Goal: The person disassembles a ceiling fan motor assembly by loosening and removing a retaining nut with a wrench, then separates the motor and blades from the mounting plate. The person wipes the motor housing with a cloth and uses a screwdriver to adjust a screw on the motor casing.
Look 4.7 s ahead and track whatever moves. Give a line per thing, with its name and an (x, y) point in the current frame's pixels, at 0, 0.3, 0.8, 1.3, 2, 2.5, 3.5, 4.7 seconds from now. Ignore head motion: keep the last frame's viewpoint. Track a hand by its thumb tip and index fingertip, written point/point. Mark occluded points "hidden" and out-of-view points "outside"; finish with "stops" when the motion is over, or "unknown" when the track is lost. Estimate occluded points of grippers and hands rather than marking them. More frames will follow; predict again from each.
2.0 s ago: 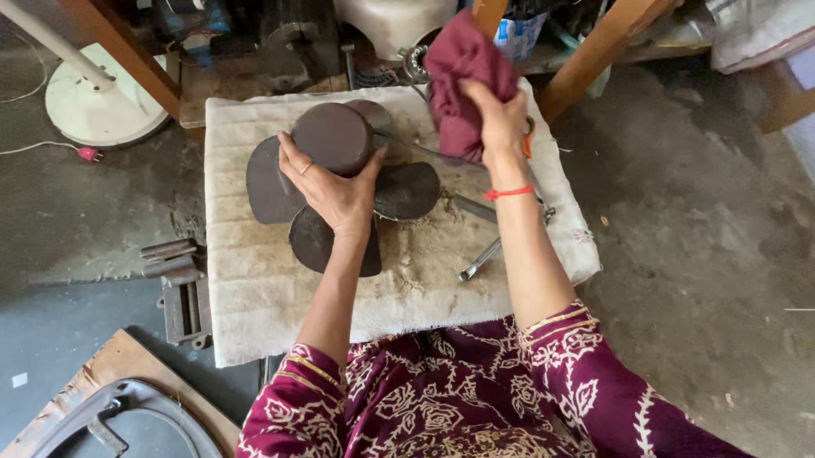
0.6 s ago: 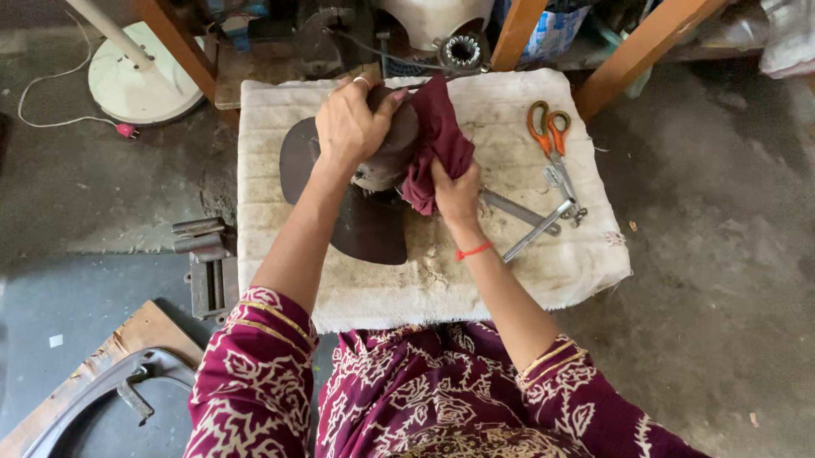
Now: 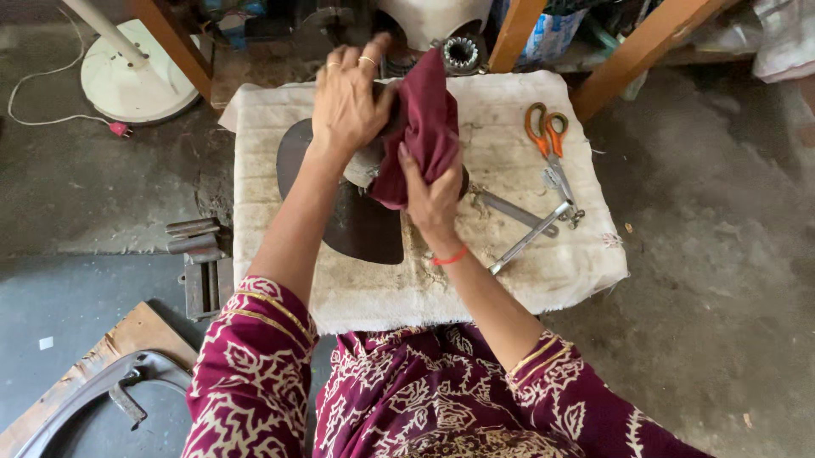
fan motor with blades: (362, 172) (364, 176) (376, 173) (378, 164) (380, 164) (391, 172) (385, 159) (383, 158)
maroon cloth: (424, 125) (418, 111) (431, 161) (485, 140) (556, 91) (502, 111) stops
left hand: (396, 82)/(380, 39) (404, 108)/(398, 87) (407, 79)/(385, 80) (372, 76)/(363, 86) (358, 76)/(352, 84) (410, 157)/(406, 80) (428, 121)/(380, 72) (405, 150)/(376, 86)
right hand: (407, 154)/(435, 133) (419, 109)/(419, 108) (404, 186)/(435, 162) (452, 169)/(501, 131) (502, 114)/(567, 85) (530, 139)/(539, 131) (485, 221)/(491, 224) (484, 208)/(491, 217)

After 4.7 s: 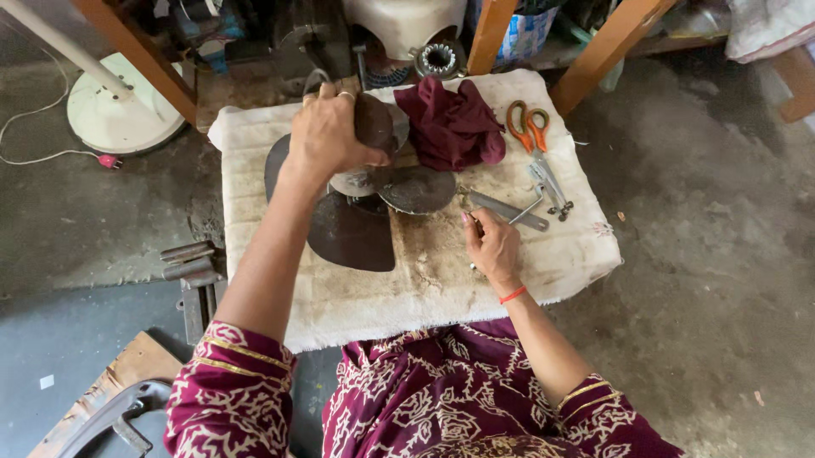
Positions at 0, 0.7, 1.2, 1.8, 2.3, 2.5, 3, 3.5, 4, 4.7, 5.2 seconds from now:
fan motor with blades: (359, 176) (356, 179) (352, 190) (370, 167) (373, 144) (372, 139) (382, 147) (397, 159) (410, 168) (405, 148) (374, 153)
left hand: (379, 165)/(345, 107) (330, 112)/(309, 110) (278, 104)/(331, 118) (284, 193)/(284, 177) (266, 127)/(263, 118) (301, 100)/(294, 109) (338, 120)/(340, 108) (378, 170)/(362, 126) (305, 207)/(308, 214) (340, 177)/(343, 172) (316, 148)/(303, 150)
right hand: (464, 215)/(473, 222) (467, 209)/(472, 207) (328, 180)/(325, 108) (387, 193)/(400, 117) (415, 192)/(455, 113) (404, 196)/(454, 119) (404, 208)/(458, 133) (421, 215)/(460, 134) (439, 223)/(467, 153) (421, 211)/(453, 147) (372, 231)/(413, 186)

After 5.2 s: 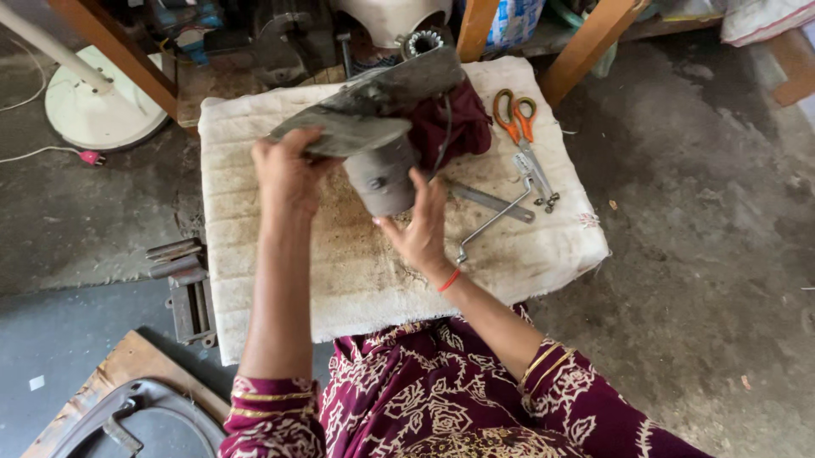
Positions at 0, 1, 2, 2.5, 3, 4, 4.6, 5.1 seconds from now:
fan motor with blades: (373, 137) (350, 145) (350, 149) (359, 153) (353, 145) (347, 147) stops
left hand: (313, 131)/(298, 133) (360, 216)/(336, 194) (356, 236)/(347, 200) (341, 217)/(332, 188) (315, 197)/(329, 186) (325, 193)/(335, 185) (331, 202)/(335, 187) (335, 193)/(336, 181)

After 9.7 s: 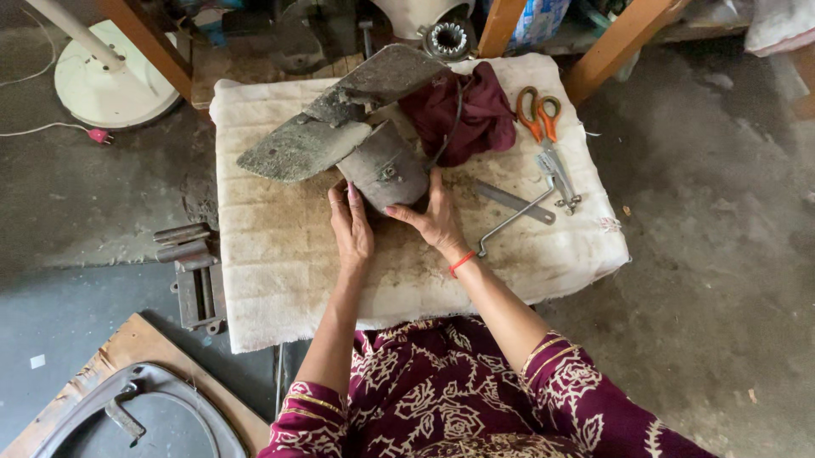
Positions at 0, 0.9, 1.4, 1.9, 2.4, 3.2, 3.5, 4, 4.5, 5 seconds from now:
maroon cloth: (461, 113) (461, 113) (461, 113) (461, 113) (493, 128) (429, 167) (440, 175) (449, 193) (446, 184) (437, 179)
left hand: (351, 191)/(352, 180) (351, 191)/(352, 179) (374, 192)/(349, 173) (400, 196)/(348, 170) (400, 195)/(348, 171) (404, 201)/(344, 176) (400, 203)/(346, 171) (406, 201)/(348, 174) (341, 194)/(354, 170) (329, 197)/(349, 174)
right hand: (387, 212)/(421, 171) (387, 211)/(421, 172) (392, 212)/(420, 172) (479, 124)/(517, 96) (449, 131)/(458, 126) (412, 131)/(415, 118) (380, 200)/(382, 178) (439, 179)/(440, 161) (357, 198)/(355, 162) (370, 233)/(362, 219)

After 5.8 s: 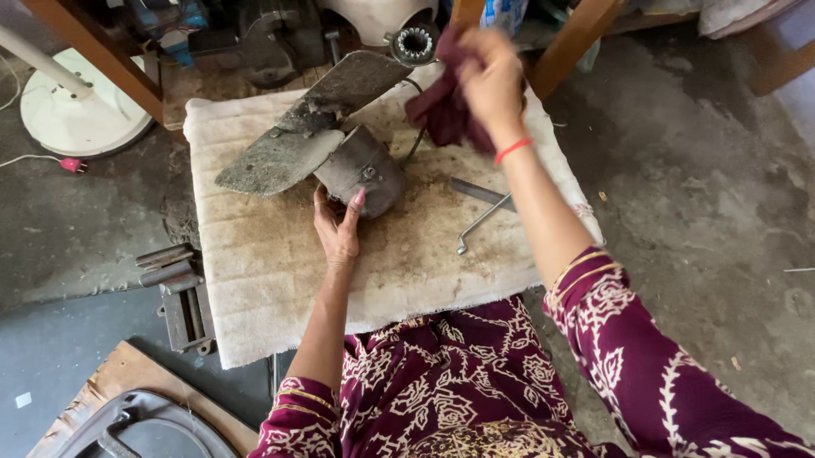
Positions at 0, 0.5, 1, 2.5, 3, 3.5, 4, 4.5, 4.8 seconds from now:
maroon cloth: (456, 95) (463, 123) stops
left hand: (361, 193)/(329, 176) (376, 196)/(326, 176) (398, 185)/(313, 188) (320, 235)/(301, 208) (308, 233)/(308, 208) (299, 235)/(308, 210) (280, 236)/(304, 209) (280, 228)/(295, 199) (269, 228)/(294, 199)
right hand: (472, 64)/(468, 45) (416, 188)/(420, 166) (415, 184)/(414, 170) (413, 181)/(412, 175) (412, 182)/(411, 173) (412, 182)/(410, 175) (425, 168)/(422, 163) (395, 214)/(405, 186) (403, 201)/(405, 182)

